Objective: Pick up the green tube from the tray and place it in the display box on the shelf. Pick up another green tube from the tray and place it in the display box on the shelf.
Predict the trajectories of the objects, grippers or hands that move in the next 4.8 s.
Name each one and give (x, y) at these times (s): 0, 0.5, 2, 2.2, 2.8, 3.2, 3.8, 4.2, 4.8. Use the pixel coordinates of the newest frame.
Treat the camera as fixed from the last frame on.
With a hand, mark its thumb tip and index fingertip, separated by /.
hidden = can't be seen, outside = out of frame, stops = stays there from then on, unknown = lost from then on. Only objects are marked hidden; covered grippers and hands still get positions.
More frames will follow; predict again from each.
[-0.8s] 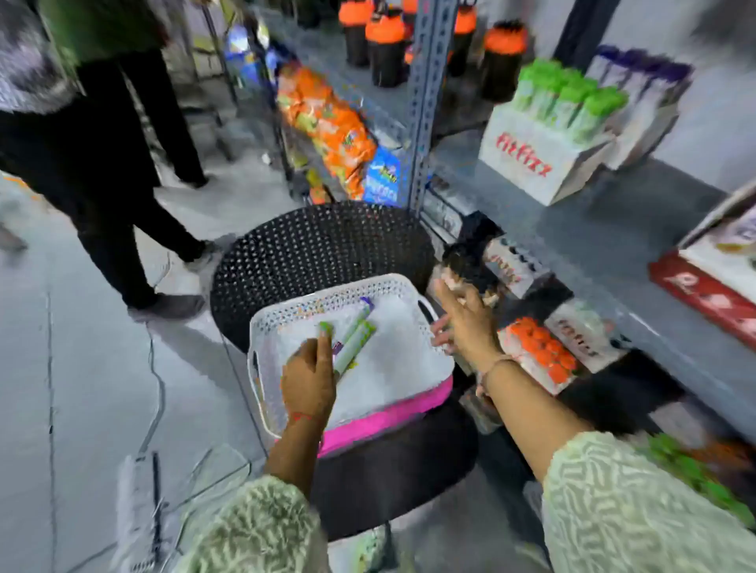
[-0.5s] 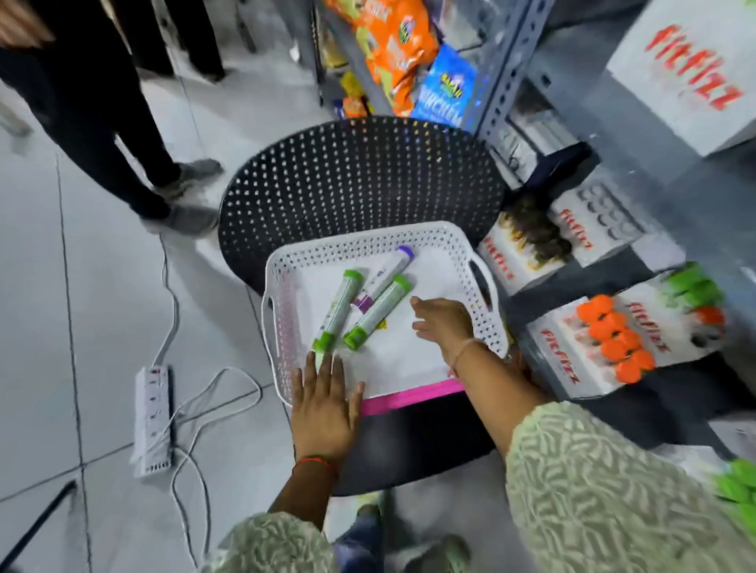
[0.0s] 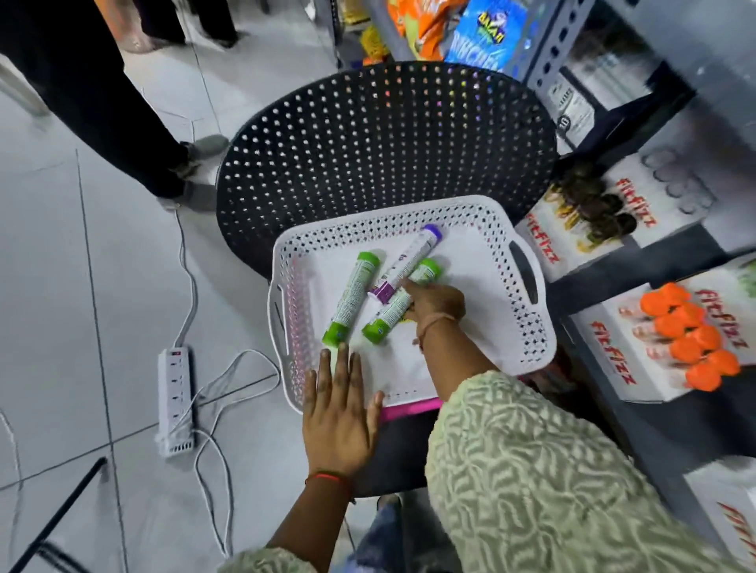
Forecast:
green-capped tube: (399, 304) outside hidden hidden hidden hidden hidden hidden hidden
green-capped tube: (351, 299) (351, 299) (351, 299) (351, 299) (351, 299) (351, 299) (346, 302) (613, 311) hidden
left hand: (373, 378)/(349, 361) (596, 369)/(541, 334) outside outside outside (361, 391)/(329, 355) (325, 387)/(301, 359) (432, 379)/(402, 335) outside
right hand: (398, 281)/(401, 292) outside unknown

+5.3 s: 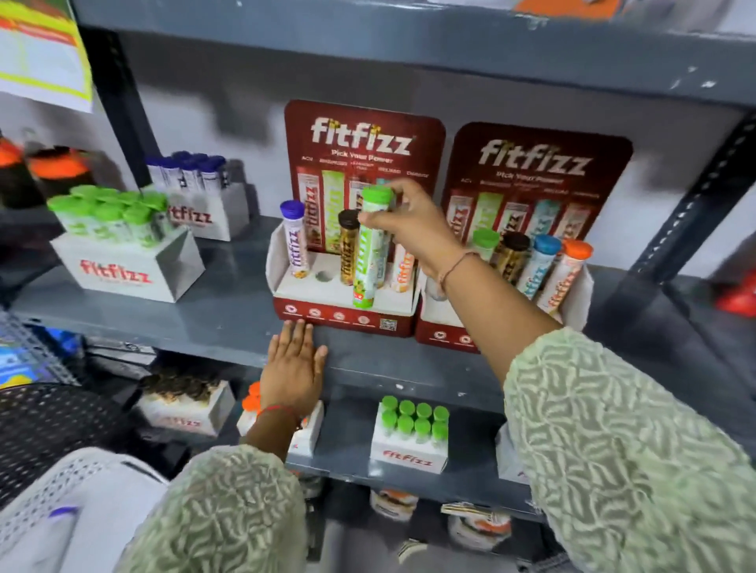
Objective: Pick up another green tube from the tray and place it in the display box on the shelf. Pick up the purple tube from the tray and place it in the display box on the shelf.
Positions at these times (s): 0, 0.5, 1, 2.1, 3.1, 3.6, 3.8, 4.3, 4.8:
green-capped tube: (371, 246) (327, 225) (322, 240) hidden (322, 244) stops
purple-capped tube: (52, 542) (52, 542) (52, 542) (52, 542) (291, 370) (456, 281) (457, 261) (449, 256) (448, 255)
left hand: (321, 346)/(304, 325) (302, 345)/(293, 318) (306, 347)/(292, 318) outside (235, 432)/(217, 412) (383, 375)/(373, 346) (383, 374)/(374, 343) (379, 365)/(366, 334) (376, 366)/(367, 330)
right hand: (358, 220)/(371, 195) (330, 215)/(316, 185) (323, 224)/(324, 194) (44, 544)/(60, 540) (283, 372)/(288, 365) (468, 267)/(474, 265) (460, 225)/(465, 235) (448, 239)/(461, 211) (448, 232)/(461, 214)

